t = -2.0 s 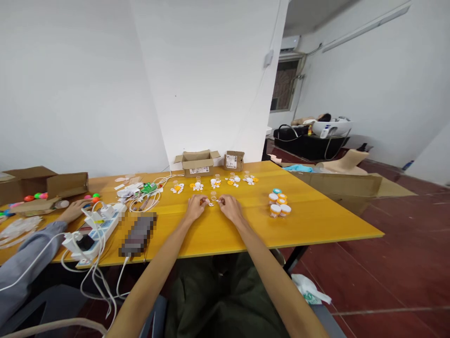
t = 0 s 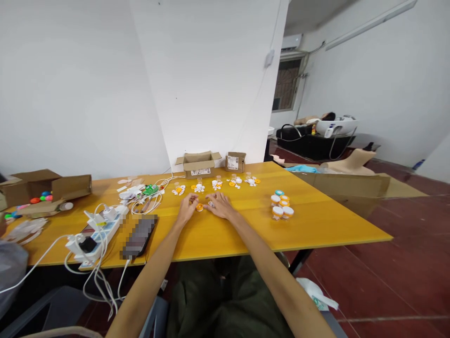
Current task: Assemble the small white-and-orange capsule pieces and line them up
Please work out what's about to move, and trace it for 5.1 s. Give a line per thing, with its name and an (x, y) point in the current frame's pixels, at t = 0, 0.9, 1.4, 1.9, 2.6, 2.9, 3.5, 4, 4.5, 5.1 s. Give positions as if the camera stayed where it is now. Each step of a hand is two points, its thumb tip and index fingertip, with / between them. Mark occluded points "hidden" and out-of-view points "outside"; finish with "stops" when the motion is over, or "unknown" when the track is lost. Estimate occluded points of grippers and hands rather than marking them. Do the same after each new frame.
left hand: (198, 200)/(200, 199) (201, 211)/(203, 206) (204, 205)/(204, 202) (209, 207)/(208, 202) (209, 211)/(209, 207) (205, 204)/(205, 201) (202, 208)/(201, 201) (204, 204)/(202, 203) (206, 217)/(203, 212) (206, 217)/(206, 211)
right hand: (203, 207)/(203, 200) (204, 204)/(207, 203) (207, 204)/(206, 199) (206, 207)/(205, 207) (204, 212)/(205, 212) (203, 213)/(205, 213) (201, 218)/(202, 214) (205, 208)/(204, 209) (206, 211)/(203, 214) (206, 211)/(202, 213)

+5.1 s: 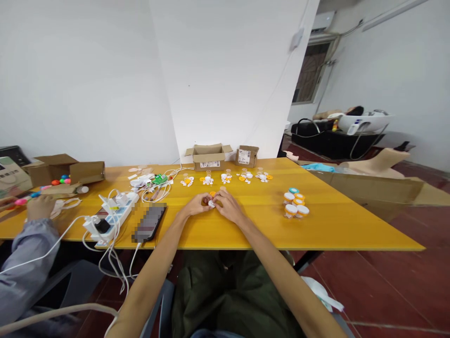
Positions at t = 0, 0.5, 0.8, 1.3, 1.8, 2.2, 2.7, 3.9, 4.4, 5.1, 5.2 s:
right hand: (214, 203)/(210, 205) (214, 203)/(211, 206) (214, 203)/(211, 205) (214, 203)/(212, 206) (214, 203)/(212, 205) (217, 200)/(215, 203) (214, 203)/(211, 205) (224, 200)/(221, 203) (226, 199)/(223, 202) (220, 198)/(217, 201) (215, 201)/(213, 203)

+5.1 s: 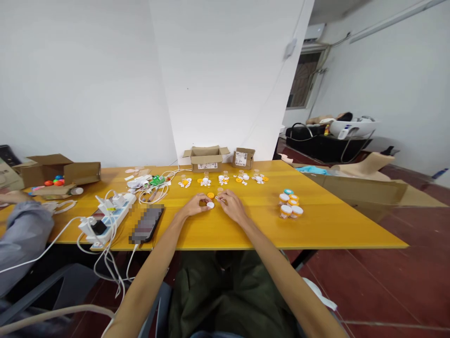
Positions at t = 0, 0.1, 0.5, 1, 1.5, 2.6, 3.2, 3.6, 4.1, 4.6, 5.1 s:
left hand: (213, 208)/(212, 206) (213, 208)/(212, 206) (213, 208)/(209, 209) (213, 208)/(208, 208) (212, 208)/(208, 208) (212, 209)/(211, 205) (209, 201)/(208, 197) (208, 203)/(206, 201) (213, 207)/(213, 202) (217, 206)/(213, 206) (216, 205)/(213, 206)
right hand: (218, 200)/(215, 202) (213, 202)/(210, 204) (209, 205)/(207, 207) (210, 205)/(208, 206) (209, 204)/(208, 206) (216, 201)/(212, 206) (215, 201)/(211, 205) (210, 206)/(206, 206) (214, 202)/(211, 205) stops

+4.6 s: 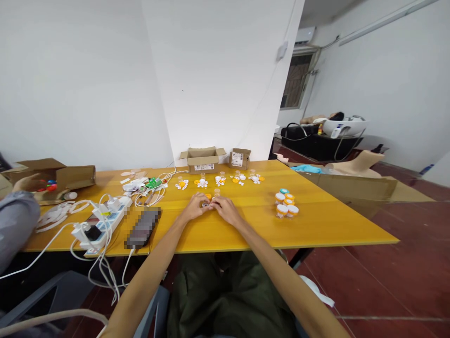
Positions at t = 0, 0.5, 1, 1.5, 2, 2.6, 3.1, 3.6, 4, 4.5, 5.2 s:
orange round cap: (209, 196) (209, 196) (209, 196) (209, 196) (209, 196) (209, 197) (215, 197) (221, 196) hidden hidden hidden
white round capsule piece: (205, 204) (204, 205) (205, 205) (205, 205) (206, 204) (215, 199) (219, 199) hidden hidden hidden hidden
left hand: (214, 207)/(210, 207) (213, 206)/(211, 207) (212, 207)/(211, 208) (211, 207)/(213, 207) (207, 203)/(210, 199) (219, 202)/(210, 189) (218, 183)/(222, 193) (211, 179)/(219, 187) (206, 183)/(209, 191) (207, 185)/(211, 194) (217, 194)/(218, 200)
right hand: (210, 205)/(208, 209) (211, 206)/(209, 208) (212, 205)/(210, 207) (217, 203)/(213, 206) (221, 199)/(216, 199) (234, 189)/(228, 194) (229, 188)/(223, 191) (214, 201)/(215, 189) (209, 204)/(213, 199) (227, 197)/(228, 198) (254, 189)/(257, 190)

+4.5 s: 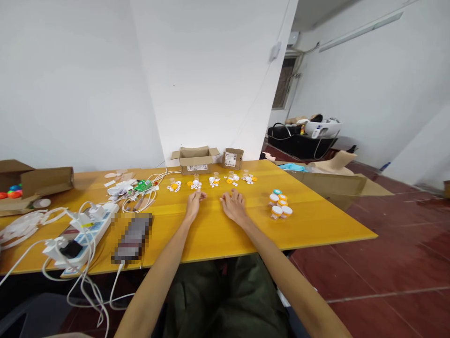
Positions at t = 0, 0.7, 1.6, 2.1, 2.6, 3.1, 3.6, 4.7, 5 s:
left hand: (201, 188)/(205, 197) (211, 197)/(213, 203) (236, 208)/(241, 204) (243, 203)/(249, 199) (239, 200)/(246, 200) (230, 204)/(237, 204) (231, 208)/(236, 208) stops
right hand: (221, 199)/(222, 199) (248, 190)/(250, 191) (247, 186)/(248, 190) (250, 184)/(247, 188) (246, 189)/(247, 190) (248, 190)/(250, 190) (259, 185)/(259, 187) (260, 171)/(261, 174) (259, 172)/(261, 174)

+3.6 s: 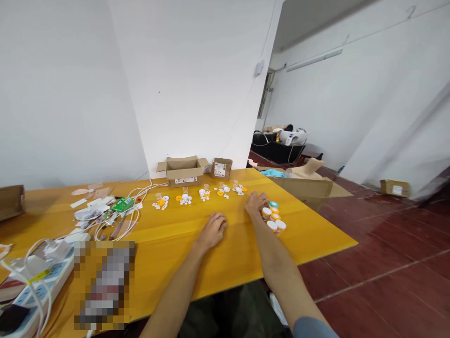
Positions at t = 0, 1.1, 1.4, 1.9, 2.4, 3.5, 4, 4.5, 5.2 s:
right hand: (249, 196)/(249, 197) (248, 181)/(250, 184) (248, 182)/(250, 183) (250, 178)/(255, 182) (250, 180)/(253, 184) (247, 189)/(247, 190) (250, 191)/(249, 184) unknown

